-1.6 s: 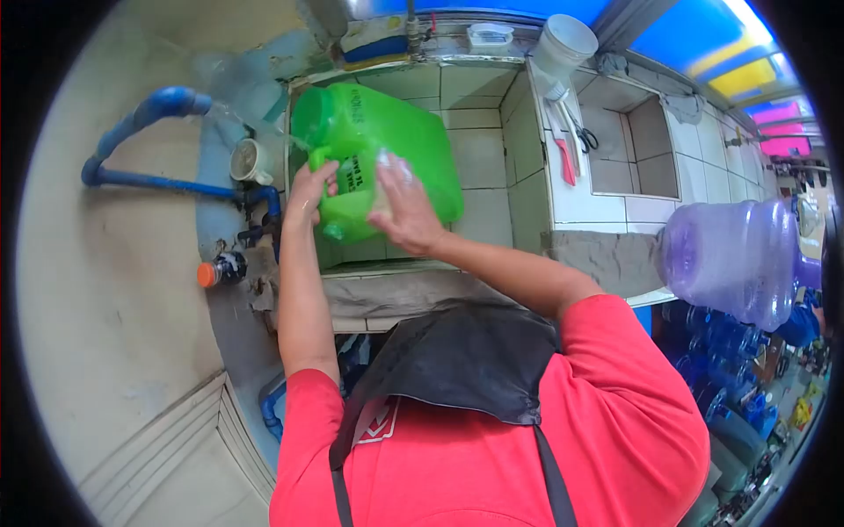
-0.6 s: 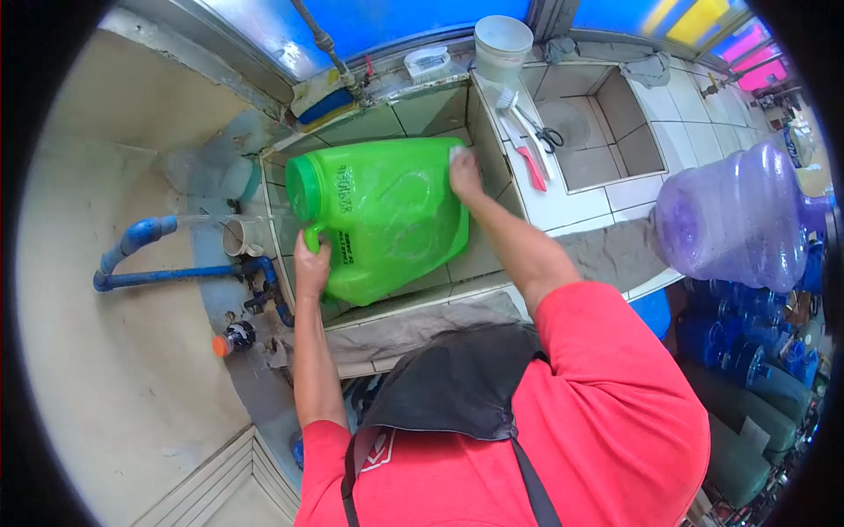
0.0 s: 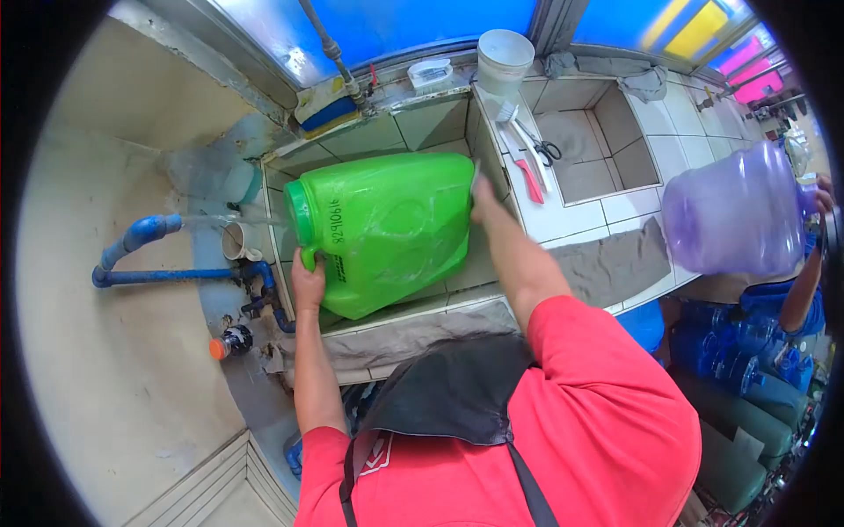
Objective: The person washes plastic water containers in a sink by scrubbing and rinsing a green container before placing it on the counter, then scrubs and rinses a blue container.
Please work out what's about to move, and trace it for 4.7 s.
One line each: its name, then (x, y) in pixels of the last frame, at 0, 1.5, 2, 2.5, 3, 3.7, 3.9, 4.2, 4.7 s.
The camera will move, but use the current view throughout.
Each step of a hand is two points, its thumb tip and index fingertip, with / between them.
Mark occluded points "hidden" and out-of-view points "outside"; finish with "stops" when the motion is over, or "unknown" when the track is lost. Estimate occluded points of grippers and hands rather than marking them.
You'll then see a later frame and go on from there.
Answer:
green plastic water jug: (386, 231) (391, 228) (370, 210) (382, 232) (348, 219) (332, 224) (325, 230) (352, 233) (377, 233)
small whitish scrubbing cloth: (476, 175) (442, 147) (428, 161) (427, 153) (499, 16) hidden hidden hidden hidden
left hand: (319, 256)/(314, 247) (335, 280)/(339, 270) (325, 278)/(325, 260) (334, 275)/(339, 264) (311, 217)/(313, 198) (277, 204)/(272, 188) (270, 218)/(268, 204) (286, 187)/(282, 198) (306, 204)/(302, 190)
right hand: (473, 169)/(454, 177) (436, 151)/(445, 146) (418, 172)/(414, 156) (421, 149)/(428, 159) (491, 14)/(505, 24) (204, 213)/(225, 233) (248, 247)/(242, 194) (315, 246)/(287, 184) (331, 247)/(303, 182)

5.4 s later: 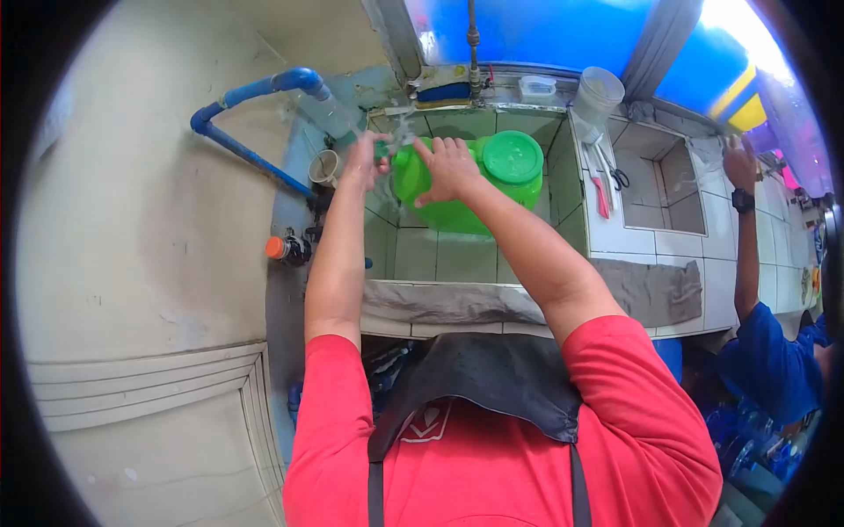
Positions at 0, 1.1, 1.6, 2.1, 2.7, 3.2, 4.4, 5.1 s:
green plastic water jug: (462, 191) (444, 187) (409, 192) (431, 197) (426, 200) (418, 172) (421, 181) (421, 178)
large green screw lid: (512, 158) (512, 158) (450, 148) (389, 142) (387, 149) (391, 117) stops
left hand: (375, 131)/(390, 137) (403, 207)/(388, 165) (464, 235)/(436, 191) (401, 160)/(405, 124) (405, 134)/(374, 129) (515, 213)/(509, 184) (520, 305)/(518, 294) (539, 324)/(543, 322)
right hand: (421, 202)/(416, 137) (389, 174)/(396, 151) (321, 140)/(331, 156) (425, 200)/(430, 175) (418, 200)/(425, 178) (413, 166)/(415, 149) (421, 162)/(424, 140) (420, 162)/(423, 144)

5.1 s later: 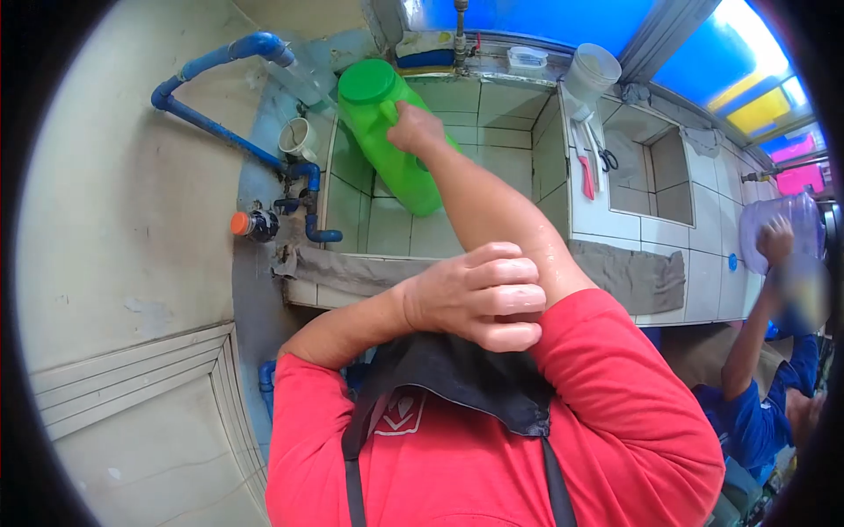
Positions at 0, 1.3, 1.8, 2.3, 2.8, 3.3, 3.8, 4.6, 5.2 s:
green plastic water jug: (396, 148) (405, 141) (407, 154) (401, 176) (398, 186) (403, 189) (411, 178) stops
large green screw lid: (367, 83) (367, 83) (363, 102) (360, 128) (346, 147) (356, 121) (358, 125) (355, 117) (356, 125)
left hand: (515, 315)/(520, 316) (509, 311)/(510, 287) (379, 126)/(371, 96) (376, 132)/(377, 107) (368, 123)/(350, 102) (369, 144)/(361, 94) (380, 137)/(370, 93) (380, 102)/(342, 89) (382, 132)/(367, 96)
right hand: (395, 131)/(400, 111) (399, 131)/(402, 116) (405, 148)/(401, 123) (413, 159)/(405, 143) (403, 173)/(400, 155) (390, 176)/(398, 162) (396, 175)/(400, 161) stops

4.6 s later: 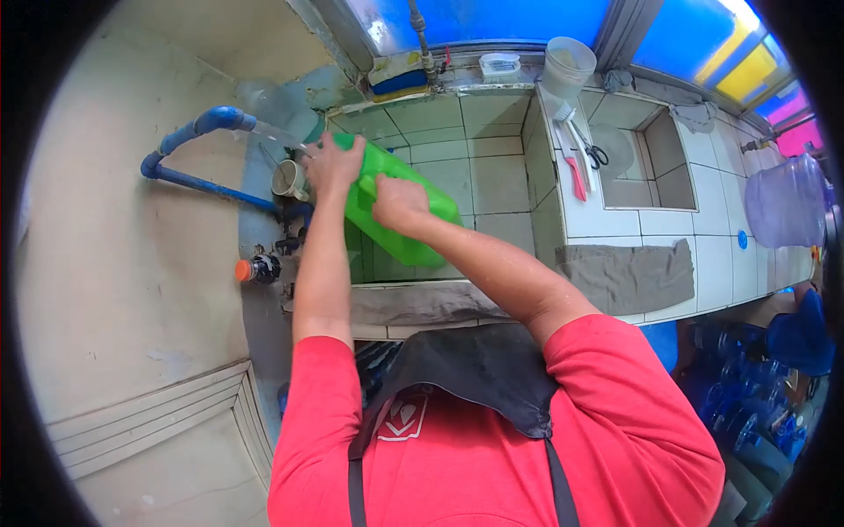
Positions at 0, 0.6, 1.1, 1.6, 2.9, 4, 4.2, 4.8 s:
green plastic water jug: (396, 208) (393, 208) (393, 208) (395, 207) (397, 218) (380, 216) (380, 216) (387, 209)
large green screw lid: (340, 152) (342, 159) (344, 161) (343, 159) (341, 164) (313, 150) (326, 153) (550, 157)
left hand: (358, 136)/(320, 128) (364, 166)/(346, 131) (364, 176)/(343, 128) (361, 174)/(333, 129) (363, 146)/(314, 130) (298, 149)/(290, 137) (312, 141)/(310, 123) (367, 157)/(333, 133)
right hand: (382, 206)/(385, 193) (385, 205)/(385, 193) (385, 206)/(384, 194) (388, 206)/(387, 195) (382, 210)/(383, 198) (327, 130)/(345, 110) (338, 136)/(342, 136) (585, 149)/(587, 135)

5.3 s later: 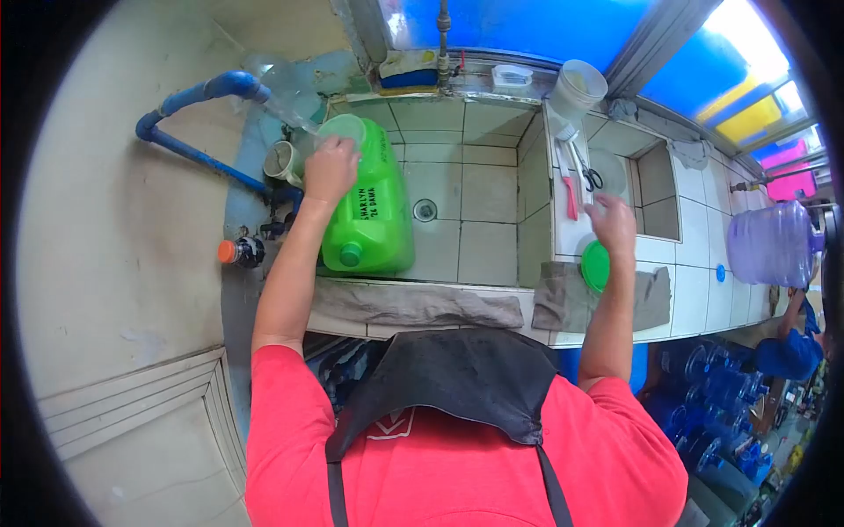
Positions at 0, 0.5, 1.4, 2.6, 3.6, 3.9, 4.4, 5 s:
green plastic water jug: (365, 204) (371, 208) (374, 221) (376, 202) (369, 210) (376, 222) (375, 201) (376, 199)
translucent white inner lid: (342, 133) (340, 135) (310, 141) hidden hidden (602, 263) stops
white cleaning brush: (576, 155) (576, 155) (576, 155) (572, 142) (328, 122) (322, 144) (603, 152) (596, 165)
left hand: (356, 157)/(351, 141) (357, 148)/(346, 151) (277, 128)/(289, 114) (368, 171)/(307, 147) (377, 182)/(319, 183) (371, 182)/(332, 169) (373, 144)/(351, 124) (374, 145)/(355, 145)
right hand: (586, 207)/(598, 196) (363, 212)/(378, 192) (347, 167)/(340, 148) (579, 158)/(585, 154) (334, 127)/(337, 127) (332, 154)/(331, 151) (601, 165)/(608, 167) (582, 183)/(599, 187)

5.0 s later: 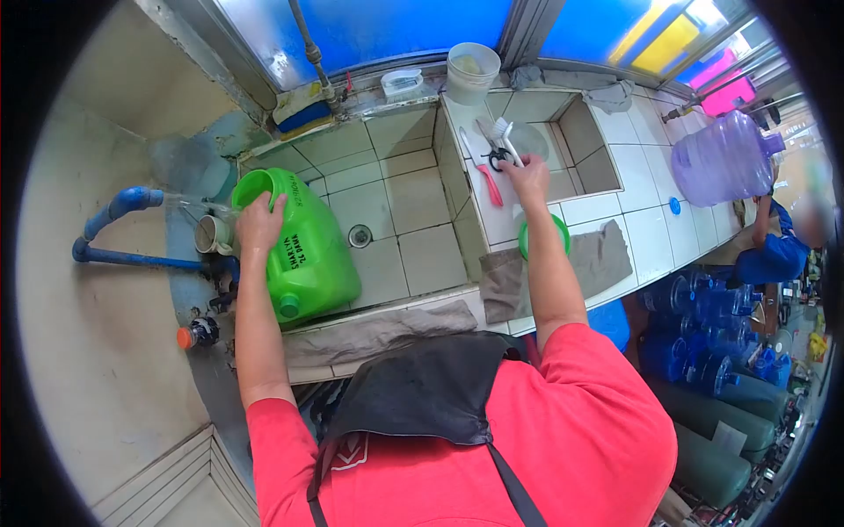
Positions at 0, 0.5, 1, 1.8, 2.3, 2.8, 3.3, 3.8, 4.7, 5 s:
green plastic water jug: (297, 250) (297, 252) (336, 220) (347, 222) (289, 174) (332, 212) (311, 248) (334, 228) (297, 255) (307, 250)
white cleaning brush: (509, 142) (474, 124) stops
left hand: (284, 196)/(268, 200) (280, 190)/(273, 201) (323, 199)/(309, 209) (237, 229)/(250, 222) (294, 201)/(314, 201) (231, 196)/(251, 199) (266, 195)/(252, 200) (244, 185)/(252, 176) (268, 176)/(256, 180) (271, 200)/(258, 218)
right hand: (500, 165)/(519, 162) (484, 143)/(488, 139) (404, 192)/(408, 198) (422, 116)/(419, 144) outside/(305, 27) (464, 116)/(431, 151) (287, 256)/(303, 230) (383, 207)/(395, 195) (384, 230)/(394, 229) (363, 251)/(382, 208)

